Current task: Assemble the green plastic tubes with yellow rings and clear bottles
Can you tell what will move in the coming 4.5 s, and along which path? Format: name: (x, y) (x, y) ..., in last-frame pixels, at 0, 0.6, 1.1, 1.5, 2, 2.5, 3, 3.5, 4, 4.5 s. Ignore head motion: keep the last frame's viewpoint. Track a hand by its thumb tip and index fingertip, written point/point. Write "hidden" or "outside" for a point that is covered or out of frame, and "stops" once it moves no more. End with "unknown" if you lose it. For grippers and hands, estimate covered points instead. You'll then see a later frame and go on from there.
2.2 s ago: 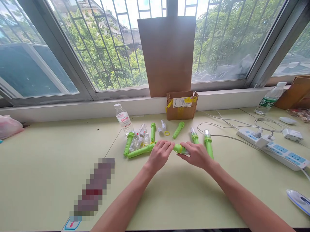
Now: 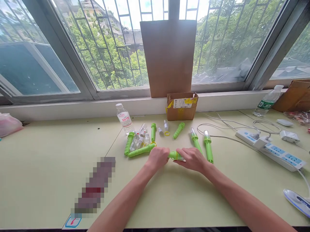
left hand: (163, 156)/(165, 157) (166, 158)/(164, 160) (166, 155)/(165, 157) (165, 154)/(166, 156) (164, 155)/(163, 157) (166, 158)/(164, 160) (167, 159)/(166, 160) (169, 157)/(169, 159) (173, 166)/(170, 166) (170, 161)/(169, 165)
right hand: (175, 160)/(179, 155) (175, 162)/(178, 156) (179, 152)/(176, 151) (182, 156)/(182, 156) (182, 151)/(178, 153) (183, 151)/(177, 152) (184, 152)/(178, 153) (187, 153)/(182, 154) (183, 148)/(181, 152) (184, 148)/(181, 152)

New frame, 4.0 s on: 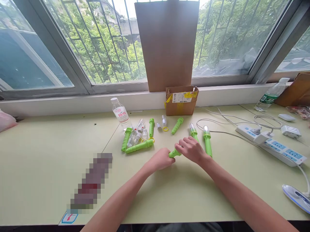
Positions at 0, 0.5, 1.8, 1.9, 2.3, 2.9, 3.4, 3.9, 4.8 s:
green tube with clear cap: (175, 153) (175, 152) (176, 151) (176, 150) (169, 145) (184, 146) (192, 138) (195, 140) (195, 140)
left hand: (171, 162)/(168, 162) (169, 157)/(168, 160) (170, 155)/(170, 158) (169, 154)/(169, 156) (169, 149)/(166, 147) (167, 152)/(170, 155) (172, 155)/(173, 156) (174, 153)/(175, 152) (173, 145)/(172, 139)
right hand: (182, 144)/(179, 148) (183, 144)/(180, 148) (188, 147)/(182, 148) (187, 144)/(182, 147) (181, 146)/(169, 140) (181, 144)/(179, 148) (190, 141)/(184, 141) (178, 148)/(176, 149) (177, 148)/(175, 147)

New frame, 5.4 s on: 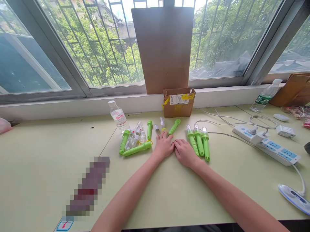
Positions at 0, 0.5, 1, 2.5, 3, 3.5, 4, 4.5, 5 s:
green plastic tube: (174, 127) (174, 127) (174, 127) (176, 127) (173, 141) (172, 138) (171, 141) stops
yellow ring: (164, 131) (165, 131) (165, 132) (176, 140) (177, 140) (174, 141) (177, 139) (178, 138) (179, 137)
left hand: (174, 142)/(173, 137) (173, 142)/(170, 131) (172, 141)/(167, 132) (175, 144)/(176, 135) (173, 140)/(169, 136) (172, 145)/(172, 142) (167, 148)/(170, 140) (165, 149)/(168, 142) (163, 149)/(166, 146)
right hand: (177, 148)/(173, 146) (176, 148)/(173, 146) (176, 148)/(173, 145) (177, 144)/(176, 145) (177, 144)/(177, 146) (178, 143)/(177, 146) (177, 143)/(177, 145) (178, 142)/(178, 137) (179, 141)/(176, 137)

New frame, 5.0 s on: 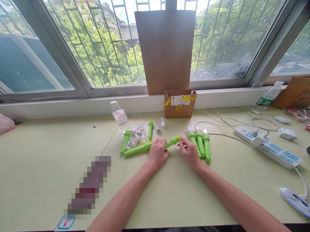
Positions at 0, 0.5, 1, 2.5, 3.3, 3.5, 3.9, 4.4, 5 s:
left hand: (164, 150)/(167, 146) (164, 150)/(168, 147) (164, 150)/(167, 148) (164, 151)/(167, 147) (160, 149)/(165, 147) (160, 151)/(166, 148) (164, 152)/(167, 150) (164, 154)/(167, 153) (169, 147)/(169, 145)
right hand: (180, 142)/(176, 138) (181, 140)/(178, 137) (181, 141)/(177, 137) (177, 144)/(179, 140) (177, 146)/(181, 144) (177, 146)/(181, 145) (177, 144)/(182, 145) (176, 148)/(182, 145) (177, 145)/(183, 142)

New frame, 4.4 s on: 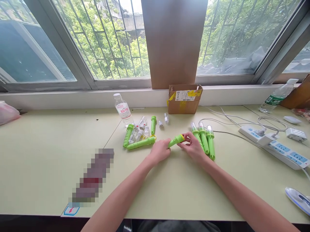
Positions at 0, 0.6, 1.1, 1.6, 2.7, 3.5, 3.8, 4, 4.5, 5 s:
left hand: (166, 149)/(169, 149) (172, 142)/(171, 141) (175, 145)/(173, 141) (177, 144)/(175, 142) (174, 140)/(174, 146) (175, 143)/(172, 146) (174, 142)/(173, 147) (175, 141)/(173, 146) (175, 143)/(170, 144) (175, 142)/(170, 144)

